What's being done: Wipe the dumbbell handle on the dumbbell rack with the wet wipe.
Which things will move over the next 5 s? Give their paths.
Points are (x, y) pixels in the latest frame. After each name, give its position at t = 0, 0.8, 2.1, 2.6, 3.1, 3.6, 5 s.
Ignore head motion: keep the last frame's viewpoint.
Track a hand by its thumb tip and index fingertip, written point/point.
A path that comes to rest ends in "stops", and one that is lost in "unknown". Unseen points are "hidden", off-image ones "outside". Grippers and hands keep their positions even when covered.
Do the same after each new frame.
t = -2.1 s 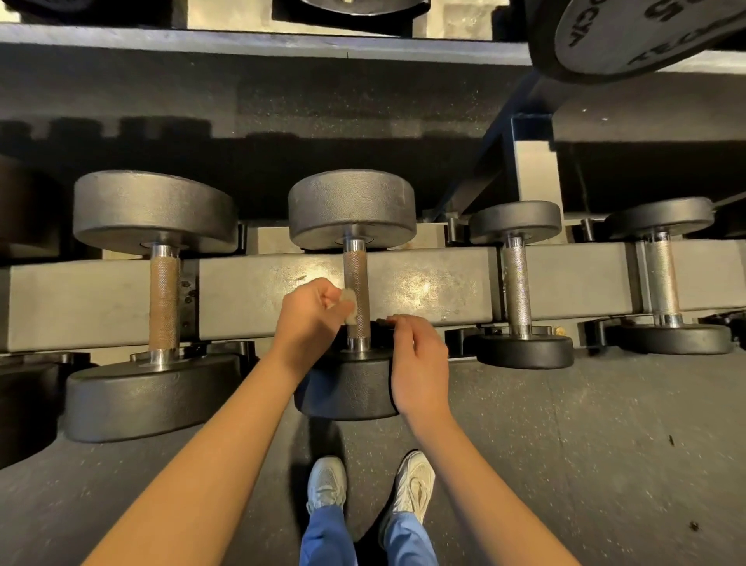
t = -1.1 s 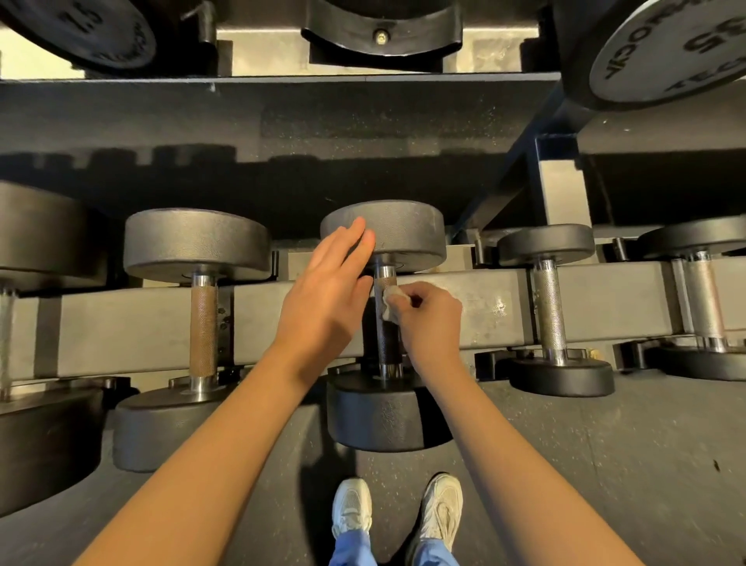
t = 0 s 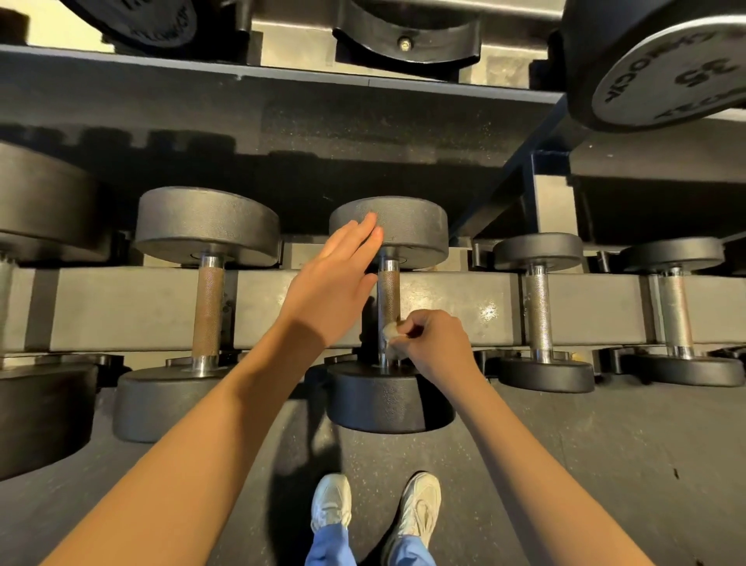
crumpled white wet wipe: (393, 338) (287, 343) (217, 284) (215, 269) (203, 268) (199, 301) (196, 294)
left hand: (372, 269)/(376, 218) (166, 311)/(172, 292) (160, 312)/(174, 294) (149, 314)/(160, 295) (146, 316)/(155, 296) (149, 317)/(160, 299) (194, 285)/(186, 280)
right hand: (392, 337)/(397, 341) (290, 338)/(281, 327) (223, 285)/(215, 288) (215, 274)/(217, 269) (204, 271)/(208, 263) (202, 303)/(199, 299) (207, 318)/(226, 302)

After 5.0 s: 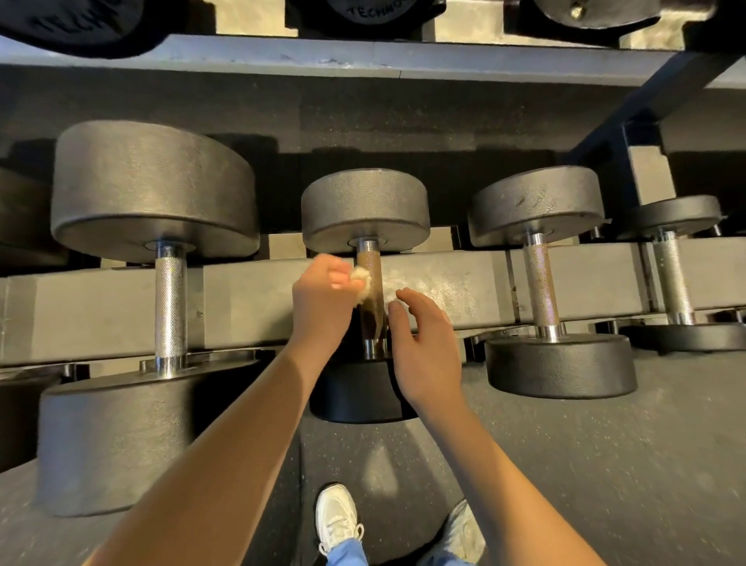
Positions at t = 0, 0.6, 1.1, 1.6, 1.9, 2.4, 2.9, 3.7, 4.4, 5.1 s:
crumpled white wet wipe: (361, 280) (359, 266) (365, 325) (238, 311) (162, 281) (161, 274) (161, 287) (157, 353) (165, 311) (168, 269)
left hand: (358, 272)/(353, 267) (355, 260)/(354, 260) (367, 320)/(361, 328) (241, 296)/(232, 300) (155, 269)/(152, 276) (157, 263)/(149, 264) (158, 276)/(149, 280) (156, 346)/(147, 356) (65, 230)/(70, 188) (61, 235)/(68, 187)
right hand: (394, 301)/(395, 286) (397, 302)/(388, 291) (398, 305)/(386, 303) (313, 325)/(308, 324) (222, 319)/(217, 325) (197, 321)/(190, 338) (189, 323)/(162, 349) (188, 329)/(178, 343) (184, 299)/(173, 304) (182, 264)/(179, 266)

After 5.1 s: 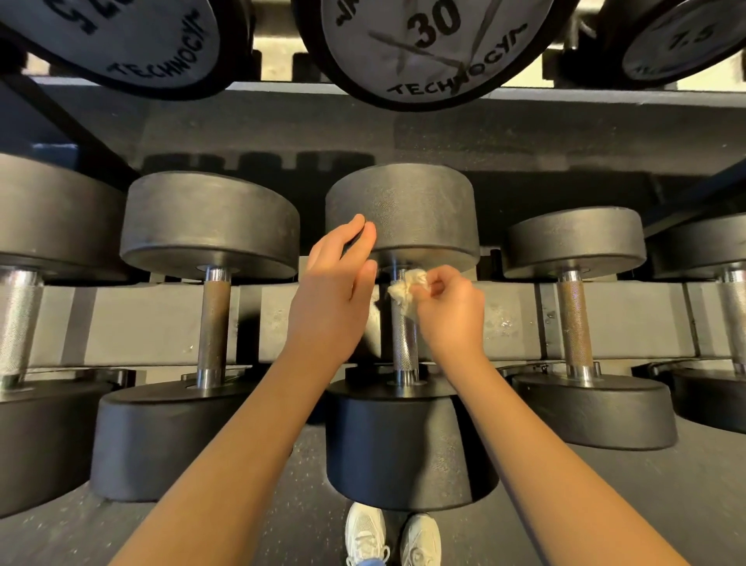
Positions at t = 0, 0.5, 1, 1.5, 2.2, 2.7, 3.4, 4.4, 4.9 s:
crumpled white wet wipe: (407, 287) (412, 293) (401, 309) (403, 285) (413, 358) (407, 326) (331, 330) (223, 313) (224, 298)
left hand: (361, 258)/(365, 216) (361, 256)/(364, 215) (359, 257)/(363, 217) (366, 255)/(366, 217) (368, 259)/(363, 215) (369, 261)/(364, 216) (204, 320)/(210, 294) (132, 326)/(145, 304) (133, 326)/(148, 307)
right hand: (419, 283)/(420, 285) (409, 300)/(417, 287) (397, 301)/(401, 307) (407, 282)/(409, 291) (412, 348)/(419, 354) (410, 325)/(413, 333) (333, 324)/(334, 316) (222, 303)/(222, 306) (224, 289)/(225, 286)

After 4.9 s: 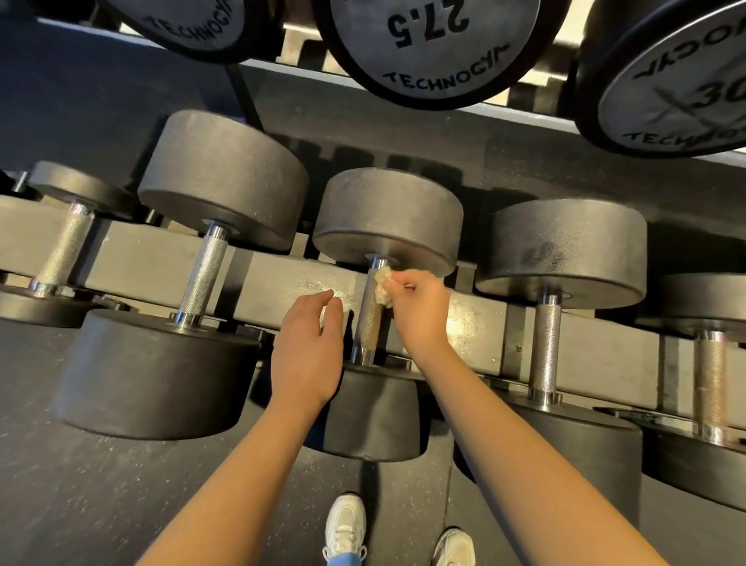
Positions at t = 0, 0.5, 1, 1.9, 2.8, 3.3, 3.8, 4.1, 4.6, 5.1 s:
crumpled white wet wipe: (382, 286) (378, 283) (367, 311) (376, 286) (370, 312) (366, 339) (511, 224) (669, 7) outside outside
left hand: (332, 298)/(331, 282) (336, 301)/(333, 284) (369, 304)/(378, 305) (378, 279)/(370, 290) (373, 299)/(362, 314) (372, 327)/(353, 333) (520, 204)/(506, 200) outside outside outside
right hand: (386, 278)/(384, 276) (381, 276)/(381, 272) (369, 306)/(369, 299) (411, 309)/(407, 298) (418, 315)/(412, 303) (410, 318)/(397, 315) (706, 179)/(680, 157) outside outside outside

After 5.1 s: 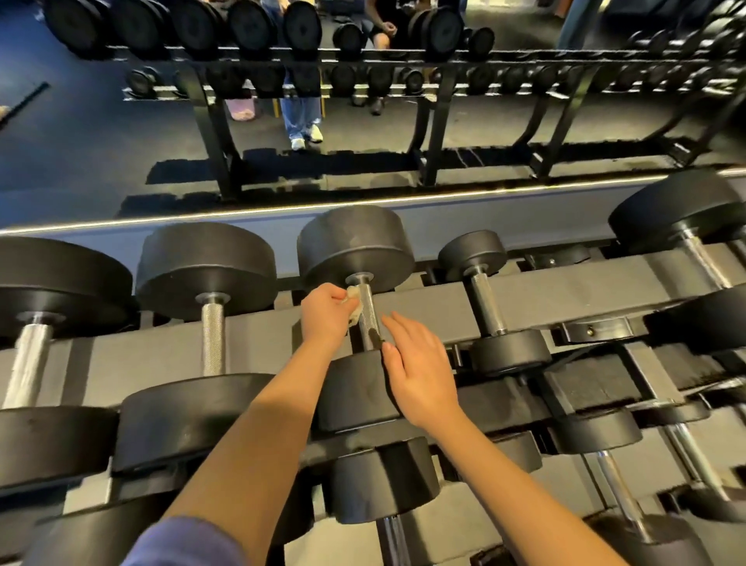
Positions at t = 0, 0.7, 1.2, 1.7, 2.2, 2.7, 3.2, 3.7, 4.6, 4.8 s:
crumpled white wet wipe: (353, 302) (361, 292) (362, 299) (362, 327) (368, 341) (386, 300) (368, 296) (371, 284) (373, 294) (373, 297)
left hand: (353, 293)/(346, 293) (360, 284)/(358, 292) (361, 293)/(360, 300) (365, 313)/(359, 324) (372, 330)/(363, 337) (345, 250)/(348, 244) (343, 254)/(336, 226) stops
right hand: (386, 341)/(381, 316) (384, 340)/(382, 318) (389, 340)/(382, 320) (396, 337)/(389, 318) (395, 339)/(382, 329) (387, 304)/(387, 300) (370, 293)/(370, 303) (380, 289)/(381, 303) (365, 290)/(371, 287) (368, 296)/(369, 301)

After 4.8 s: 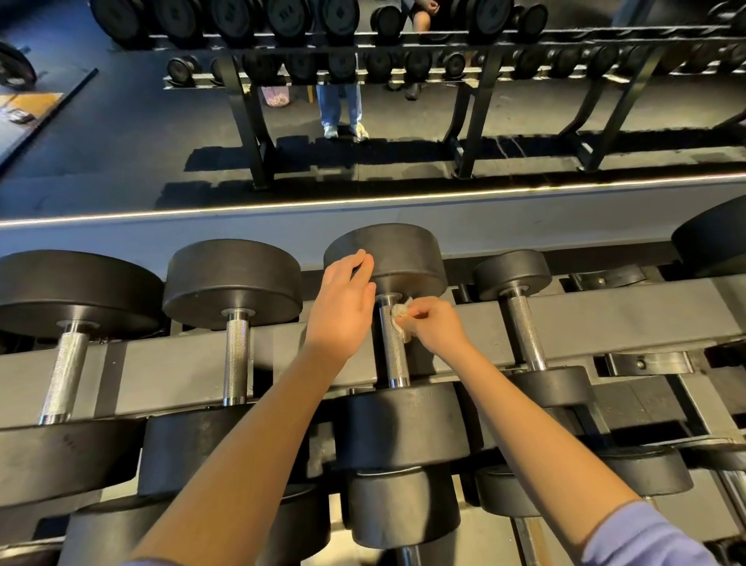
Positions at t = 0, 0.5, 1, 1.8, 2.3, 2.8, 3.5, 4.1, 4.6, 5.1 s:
crumpled white wet wipe: (401, 320) (406, 334) (405, 356) (392, 313) (400, 338) (441, 345) (533, 349) (531, 335) (525, 325) (520, 311)
left hand: (368, 280)/(368, 252) (368, 280)/(367, 250) (368, 279)/(368, 251) (365, 281)/(366, 249) (369, 282)/(367, 251) (402, 311)/(388, 277) (489, 358)/(467, 327) (490, 357)/(456, 344) stops
right hand: (395, 319)/(397, 324) (404, 330)/(410, 332) (404, 349)/(405, 352) (390, 303)/(391, 307) (394, 335)/(403, 339) (440, 338)/(445, 342) (541, 345)/(540, 348) (538, 333)/(536, 340) (533, 322)/(529, 330) (523, 319)/(521, 328)

